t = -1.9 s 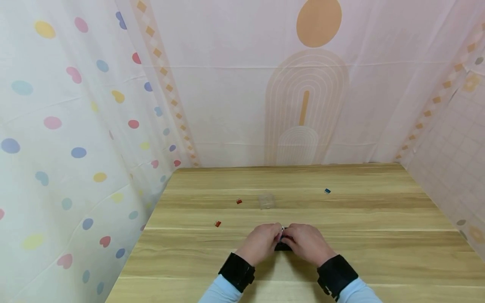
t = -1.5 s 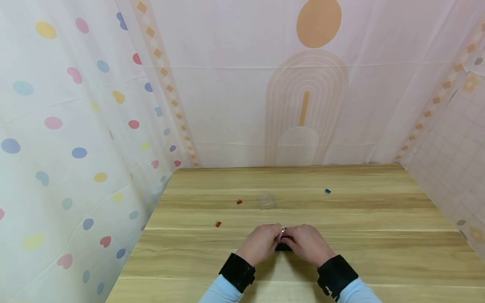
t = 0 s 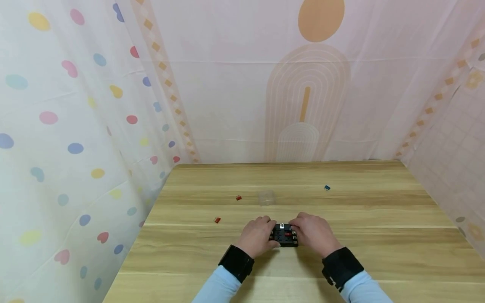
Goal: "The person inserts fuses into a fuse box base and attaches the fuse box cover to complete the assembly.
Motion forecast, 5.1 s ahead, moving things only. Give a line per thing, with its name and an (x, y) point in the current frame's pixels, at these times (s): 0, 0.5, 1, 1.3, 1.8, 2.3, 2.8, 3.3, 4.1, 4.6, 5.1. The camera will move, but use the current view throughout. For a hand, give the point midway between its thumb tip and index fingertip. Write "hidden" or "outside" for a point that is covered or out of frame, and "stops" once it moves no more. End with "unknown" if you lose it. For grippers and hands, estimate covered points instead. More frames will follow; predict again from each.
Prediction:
right hand: (280, 226) (279, 230) (278, 234) (277, 235) (278, 240) stops

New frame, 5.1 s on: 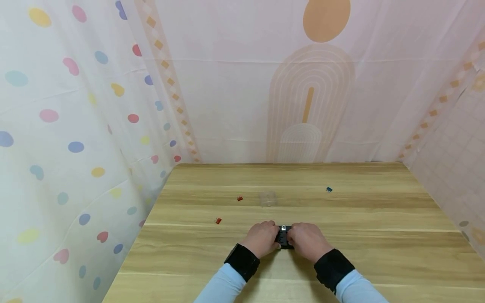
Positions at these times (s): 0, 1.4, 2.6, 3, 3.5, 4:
right hand: (279, 241) (280, 242) (281, 241) (287, 231) (303, 213) (316, 201)

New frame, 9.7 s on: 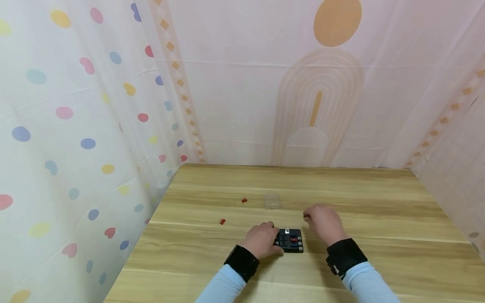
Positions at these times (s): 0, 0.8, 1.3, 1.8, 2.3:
blue blade fuse: (306, 216) (290, 226) (285, 230) (283, 232) hidden
right hand: (293, 217) (279, 225) (274, 230) (272, 232) (274, 234)

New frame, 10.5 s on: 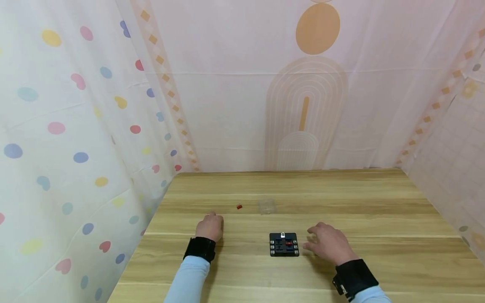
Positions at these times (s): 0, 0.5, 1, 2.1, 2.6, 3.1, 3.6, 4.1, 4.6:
red blade fuse: hidden hidden hidden hidden (221, 227) (221, 227) (221, 226) (225, 225) (234, 222)
left hand: (210, 225) (208, 225) (208, 226) (207, 227) (208, 227) (209, 228) (210, 228) (214, 226) (223, 224)

